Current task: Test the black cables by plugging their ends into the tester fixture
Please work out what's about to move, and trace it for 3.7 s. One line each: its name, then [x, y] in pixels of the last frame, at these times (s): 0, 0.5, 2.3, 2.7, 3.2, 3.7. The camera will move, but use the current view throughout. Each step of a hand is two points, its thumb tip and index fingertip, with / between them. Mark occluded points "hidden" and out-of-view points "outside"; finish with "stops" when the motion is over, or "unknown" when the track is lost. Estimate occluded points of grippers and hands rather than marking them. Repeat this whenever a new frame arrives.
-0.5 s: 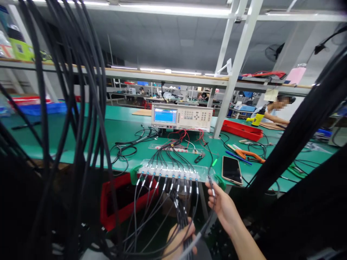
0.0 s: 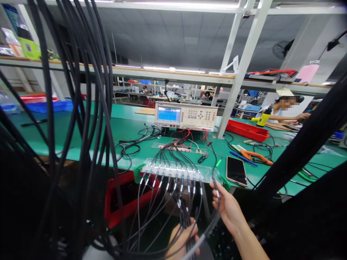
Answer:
bundle of black cables: hidden [188, 226] hidden [197, 218] [198, 225] [201, 235]
black cable with white label: [218, 206] [228, 234] hidden hidden hidden hidden
black cable with white label: hidden hidden [219, 206] [219, 205] [224, 216] [210, 213]
right hand: [215, 181]/[211, 184] [217, 200]/[216, 211] [218, 179]/[213, 187] [214, 179]/[211, 186] [213, 184]/[214, 194] [210, 192]/[204, 196]

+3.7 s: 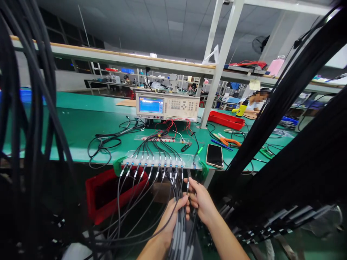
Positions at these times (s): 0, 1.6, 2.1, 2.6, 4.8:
black cable with white label: hidden [199, 190] [199, 189] [200, 204] hidden
right hand: [189, 176]/[185, 181] [194, 167]/[192, 172] [195, 164]/[192, 170] [195, 176]/[193, 185] [199, 165]/[192, 170]

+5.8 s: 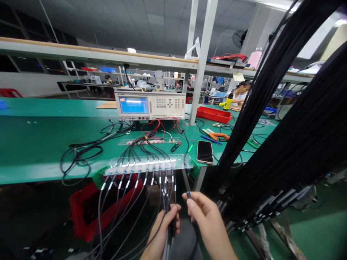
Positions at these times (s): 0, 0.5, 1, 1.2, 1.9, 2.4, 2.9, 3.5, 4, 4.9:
bundle of black cables: [169, 218] [169, 220] [171, 222] [173, 222] [172, 223] [172, 223] [174, 228] [175, 230] stops
black cable with white label: [191, 211] [190, 210] [191, 210] [194, 218] [198, 221] [198, 219] [195, 220] [195, 223] [197, 223] [199, 223]
left hand: [177, 205]/[180, 208] [178, 211]/[180, 215] [180, 212]/[182, 219] [182, 212]/[184, 221] [182, 213]/[184, 217] [181, 213]/[183, 218] [190, 227]/[191, 235] [194, 239]/[189, 238] [196, 242]/[189, 240] [196, 244]/[184, 238]
right hand: [187, 197]/[181, 200] [183, 209]/[181, 212] [187, 207]/[181, 211] [190, 208]/[181, 204] [198, 205]/[187, 198] [198, 204]/[191, 193] [197, 206]/[193, 190] [192, 211]/[192, 193] [200, 206]/[194, 195] [199, 217]/[199, 200]

